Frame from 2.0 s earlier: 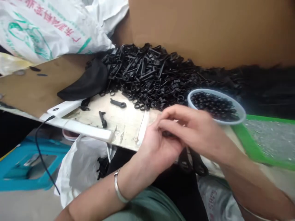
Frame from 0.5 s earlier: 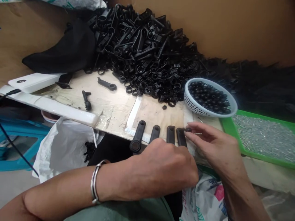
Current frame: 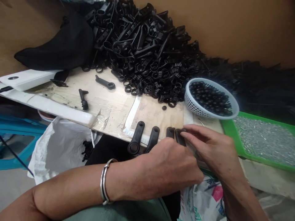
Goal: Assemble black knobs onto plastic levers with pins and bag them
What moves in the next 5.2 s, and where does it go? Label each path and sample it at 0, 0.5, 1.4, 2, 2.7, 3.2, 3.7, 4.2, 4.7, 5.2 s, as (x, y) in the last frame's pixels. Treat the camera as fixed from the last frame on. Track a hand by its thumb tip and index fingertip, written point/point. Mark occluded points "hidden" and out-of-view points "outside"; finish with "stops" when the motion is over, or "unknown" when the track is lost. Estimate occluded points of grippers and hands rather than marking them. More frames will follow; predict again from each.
small black knob: hidden hidden hidden hidden hidden hidden hidden hidden (193, 138) (192, 132)
left hand: (178, 156)/(179, 168) (175, 155)/(175, 171) (178, 152)/(177, 167) (183, 151)/(178, 162) (182, 153)/(174, 157) (187, 157)/(182, 153) (157, 112)/(173, 124) (152, 109)/(168, 119) (174, 137)/(170, 142) (159, 154)/(162, 158)
right hand: (184, 129)/(183, 128) (184, 129)/(182, 129) (187, 131)/(187, 135) (185, 133)/(189, 140) (187, 133)/(184, 133) (202, 137)/(201, 126) (175, 150)/(169, 137) (152, 150)/(150, 145) (192, 142)/(191, 132) (191, 136)/(193, 128)

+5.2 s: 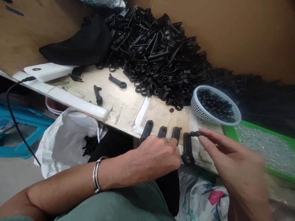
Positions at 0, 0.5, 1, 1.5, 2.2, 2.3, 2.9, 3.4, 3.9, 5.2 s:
small black knob: (198, 133) (180, 128) (180, 127) (180, 128) (179, 128) (181, 127) (181, 128) (181, 127) (179, 128) hidden
left hand: (167, 150)/(169, 154) (166, 149)/(168, 155) (166, 149)/(169, 155) (168, 149)/(168, 156) (167, 149)/(168, 156) (167, 150)/(168, 155) (166, 148)/(169, 154) (167, 149)/(168, 156) (168, 148)/(168, 156) (165, 110)/(173, 145)
right hand: (198, 136)/(199, 130) (184, 130)/(182, 127) (183, 128)/(181, 126) (183, 129)/(182, 129) (181, 129)/(178, 126) (180, 128)/(178, 128) (180, 127)/(178, 129) (186, 130)/(184, 122) (179, 128)/(178, 131) (166, 135)/(159, 127)

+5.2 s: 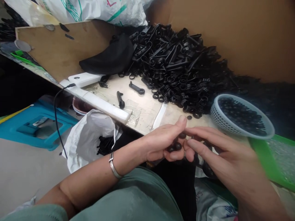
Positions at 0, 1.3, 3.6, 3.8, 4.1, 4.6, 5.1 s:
left hand: (189, 116)/(199, 151) (170, 156)/(173, 162) (173, 155)/(174, 160) (173, 155)/(174, 160) (172, 156)/(172, 161) (172, 154)/(172, 162) (191, 156)/(191, 155)

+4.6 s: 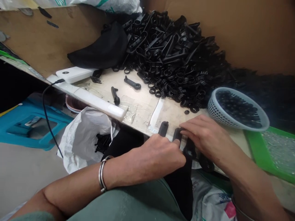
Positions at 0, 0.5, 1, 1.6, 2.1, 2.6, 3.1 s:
small black knob: hidden hidden (161, 130) (168, 116) (169, 123) stops
left hand: (169, 150)/(169, 157) (188, 151)/(187, 150) (153, 108)/(167, 110) (151, 105)/(162, 108) (158, 138)/(159, 145) (150, 138)/(151, 147) (153, 138)/(154, 147)
right hand: (181, 130)/(180, 132) (233, 123)/(235, 110) (170, 130)/(163, 122) (172, 120)/(169, 113) (171, 122)/(170, 120) (169, 124)/(168, 123) (167, 123)/(171, 126)

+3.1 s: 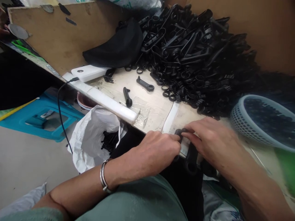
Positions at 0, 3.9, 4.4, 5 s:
left hand: (168, 147)/(169, 157) outside outside outside

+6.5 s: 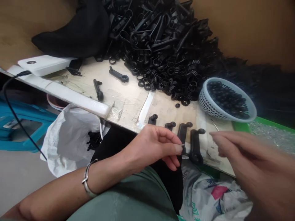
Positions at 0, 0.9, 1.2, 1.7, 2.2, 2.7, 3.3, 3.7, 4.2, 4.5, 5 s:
small bunch of metal pins: (183, 145) (168, 140) hidden hidden hidden (161, 136) (163, 136) (162, 138) (161, 139) stops
small metal pin: (211, 134) (215, 139) (200, 122) (194, 118) hidden hidden hidden hidden hidden hidden hidden
small metal pin: hidden hidden hidden hidden hidden (161, 135) (175, 133) (167, 135) (164, 146) (175, 126) (174, 122)
left hand: (201, 155)/(183, 149) (180, 141)/(170, 141) (171, 138)/(165, 138) (169, 135)/(164, 135) (169, 132)/(166, 134) (167, 135)/(165, 126) (173, 134)/(167, 131) (172, 138)/(168, 140) (166, 148)/(165, 153) (164, 141)/(162, 145) (165, 139)/(161, 142)
right hand: (214, 138)/(213, 136) (209, 136)/(213, 137) (205, 127)/(201, 124) (197, 124)/(194, 116) (195, 128)/(189, 117) (167, 139)/(160, 134) (176, 135)/(179, 131) (167, 139)/(169, 133) (175, 151)/(168, 144) (179, 127)/(179, 124) (175, 123)/(176, 122)

